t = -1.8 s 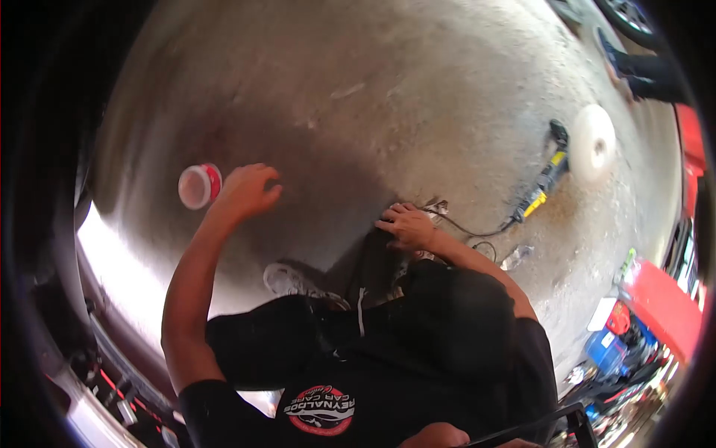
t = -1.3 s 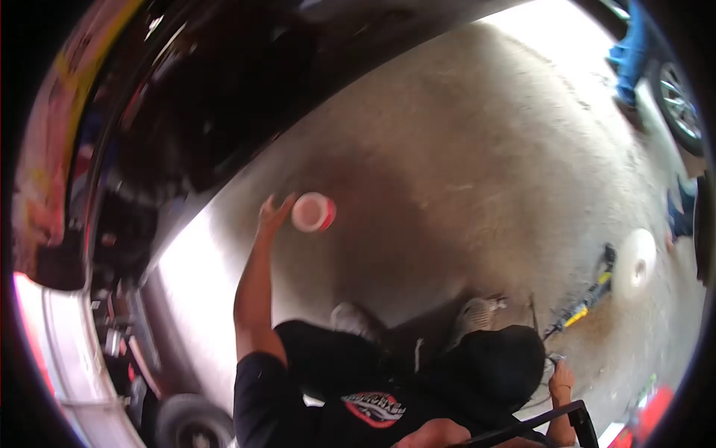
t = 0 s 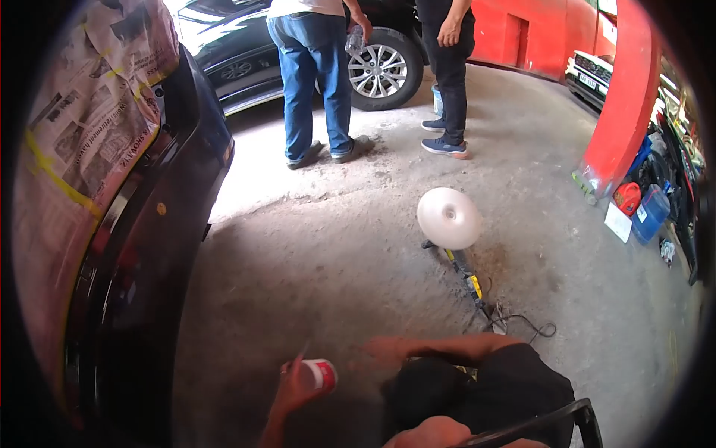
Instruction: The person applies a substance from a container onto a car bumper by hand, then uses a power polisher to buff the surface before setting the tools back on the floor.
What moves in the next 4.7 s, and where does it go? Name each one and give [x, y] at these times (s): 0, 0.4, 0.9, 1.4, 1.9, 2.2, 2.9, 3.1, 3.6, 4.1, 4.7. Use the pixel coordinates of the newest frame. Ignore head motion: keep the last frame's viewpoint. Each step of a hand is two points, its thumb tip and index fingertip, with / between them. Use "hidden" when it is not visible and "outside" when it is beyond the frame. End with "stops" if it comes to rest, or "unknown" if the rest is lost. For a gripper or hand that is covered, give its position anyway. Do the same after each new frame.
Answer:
red and white compound tub: [318, 376] [320, 358] [281, 357] [291, 362] [299, 365] [301, 364] [228, 367] [231, 410] [213, 398] [216, 365] [222, 355]
left hand: [324, 393]/[296, 357] [334, 385]/[285, 345] [303, 376]/[254, 347] [308, 376]/[278, 352] [314, 377]/[288, 353] [315, 377]/[289, 353] [266, 384]/[208, 360] [261, 406]/[205, 406] [243, 401]/[191, 396] [239, 368]/[193, 367] [242, 357]/[195, 353]
right hand: [358, 366]/[355, 348] [325, 350]/[319, 350] [305, 347]/[294, 318] [336, 382]/[295, 361] [332, 394]/[304, 380] [332, 397]/[310, 383] [248, 336]/[224, 316] [213, 265]/[195, 244] [176, 279]/[152, 244] [217, 148]/[214, 130] [223, 172]/[228, 165]

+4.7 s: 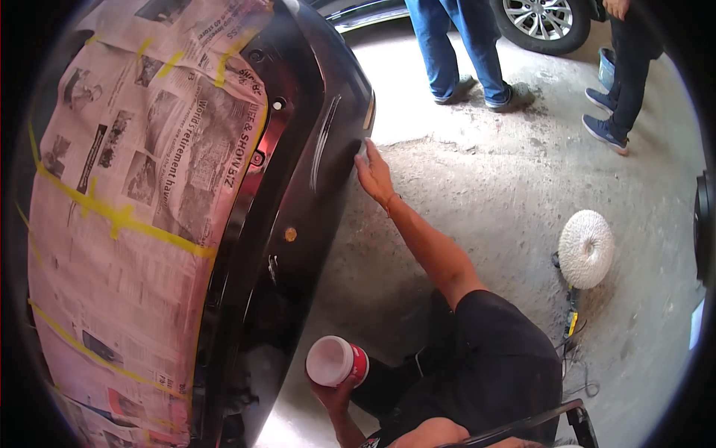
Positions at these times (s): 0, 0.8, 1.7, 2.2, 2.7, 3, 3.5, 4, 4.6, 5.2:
red and white compound tub: [336, 363] [323, 378] [327, 374] [316, 378] [331, 369] [341, 364] [331, 373] [334, 365] [344, 355] [338, 382]
left hand: [353, 376]/[312, 356] [342, 391]/[302, 374] [350, 383]/[306, 364] [335, 377]/[286, 384] [342, 375]/[314, 376] [366, 370]/[321, 360] [358, 381]/[305, 372] [348, 343]/[295, 328] [370, 365]/[317, 351] [363, 392]/[317, 380]
right hand: [356, 158]/[363, 142] [317, 281]/[331, 253] [332, 333]/[326, 291] [357, 403]/[316, 388] [379, 378]/[341, 369] [388, 370]/[360, 365] [360, 127]/[356, 109] [365, 114]/[362, 97] [327, 141]/[333, 127] [294, 336]/[277, 305]

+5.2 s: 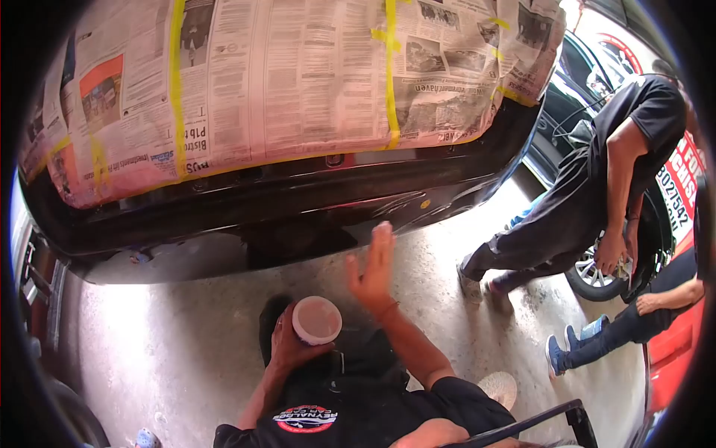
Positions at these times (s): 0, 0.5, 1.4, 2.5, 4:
red and white compound tub: [317, 321] [313, 320] [341, 316] hidden hidden
left hand: [329, 347]/[297, 302] [325, 345]/[294, 300] [357, 340]/[329, 290] unknown
right hand: [348, 257]/[375, 227] [375, 247]/[401, 229] [483, 200]/[499, 198] [444, 224]/[461, 213] [491, 195]/[498, 190]

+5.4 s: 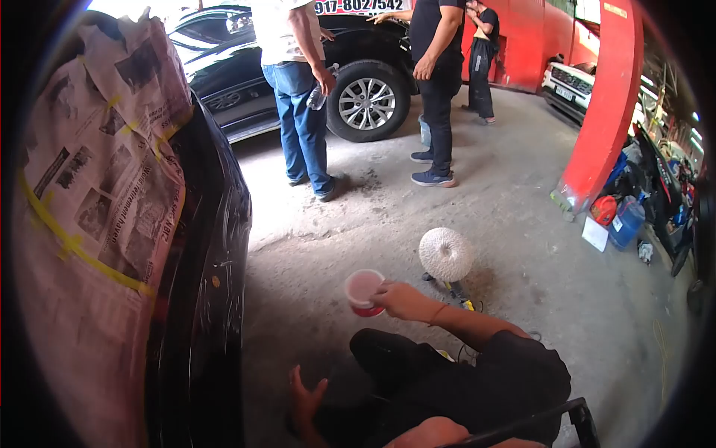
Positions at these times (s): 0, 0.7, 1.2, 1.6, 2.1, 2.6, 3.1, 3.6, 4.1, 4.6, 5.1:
red and white compound tub: [366, 292] [504, 280] [496, 285] stops
power polisher with wool pad: [446, 264] [446, 264] [446, 264] [449, 263] [439, 263] [378, 265] [354, 269] [361, 275] [361, 277] [360, 277] [365, 276]
left hand: [325, 382]/[296, 366] [341, 369]/[327, 361] [360, 354]/[347, 347] [382, 337]/[371, 330] [376, 334]/[363, 326] [360, 340]/[345, 332] [342, 314]/[326, 313] [351, 280]/[334, 279] [351, 281]/[334, 284] stops
right hand: [385, 309]/[374, 304] [503, 281]/[508, 278] [492, 292]/[497, 291] [448, 247]/[459, 240] [438, 230]/[445, 237] [349, 252]/[359, 252] [326, 257]/[332, 260] [344, 263]/[341, 254] [366, 268]/[369, 258] [355, 256]/[358, 255] [378, 292]/[374, 273]

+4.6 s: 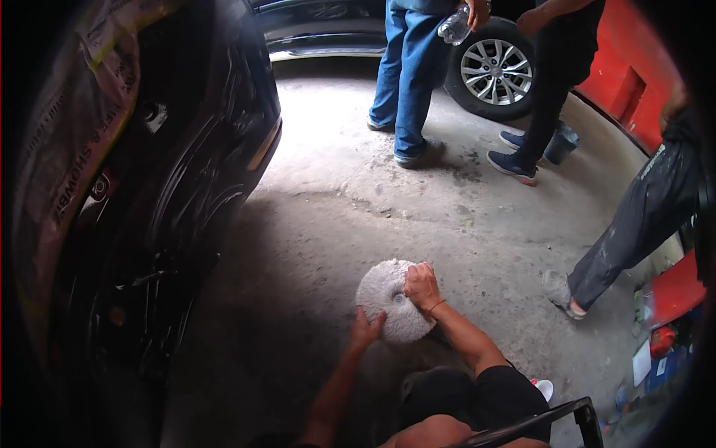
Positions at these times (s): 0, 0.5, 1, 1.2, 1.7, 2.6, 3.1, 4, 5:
power polisher with wool pad: [397, 304] [405, 308] [400, 312] [404, 314] [405, 321] [357, 323] [269, 360] [249, 369] [275, 376]
black power cord: [497, 350] [497, 350] [497, 350] hidden hidden hidden [463, 371] [454, 367] [439, 373]
left hand: [384, 313]/[362, 304] [378, 310]/[362, 303] [377, 312]/[357, 302] [372, 308]/[359, 293] [386, 323]/[375, 300] [395, 352]/[377, 343] [268, 400]/[240, 384] [224, 389]/[216, 377] [269, 424]/[249, 382]
right hand: [405, 276]/[410, 276] [407, 346]/[418, 315] [430, 332]/[429, 320] [429, 340]/[423, 326] [437, 347]/[403, 346] [428, 347]/[413, 352] [490, 423]/[490, 401] [470, 388]/[481, 372] outside

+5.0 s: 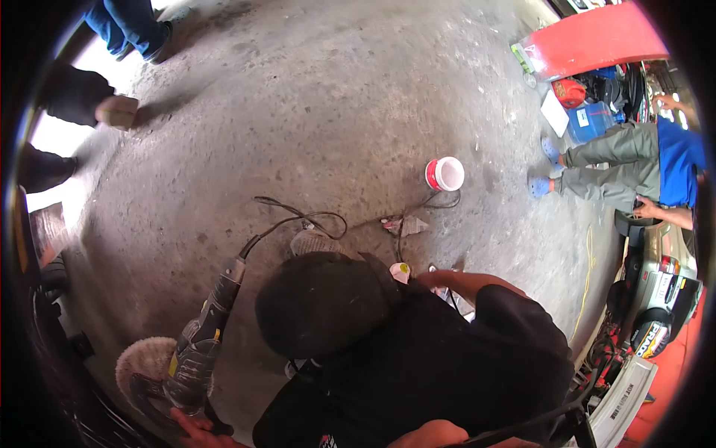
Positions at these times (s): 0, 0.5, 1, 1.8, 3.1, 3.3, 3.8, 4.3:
power polisher with wool pad: [186, 372] [181, 373] [159, 374] [138, 344] outside outside [173, 425] [119, 394]
black power cord: [319, 221] [319, 221] [313, 210] hidden [202, 270] stops
left hand: [206, 436]/[173, 409] [166, 405]/[179, 408] [167, 397]/[169, 395] [210, 409]/[153, 384] outside outside [183, 428]/[176, 432] [127, 397]/[118, 396]
right hand: [409, 293]/[412, 297] [466, 324]/[464, 319] [371, 226]/[371, 208] [239, 298]/[217, 284] [205, 378]/[179, 378] [232, 387]/[209, 385] [250, 374]/[229, 375] [199, 361]/[179, 357]

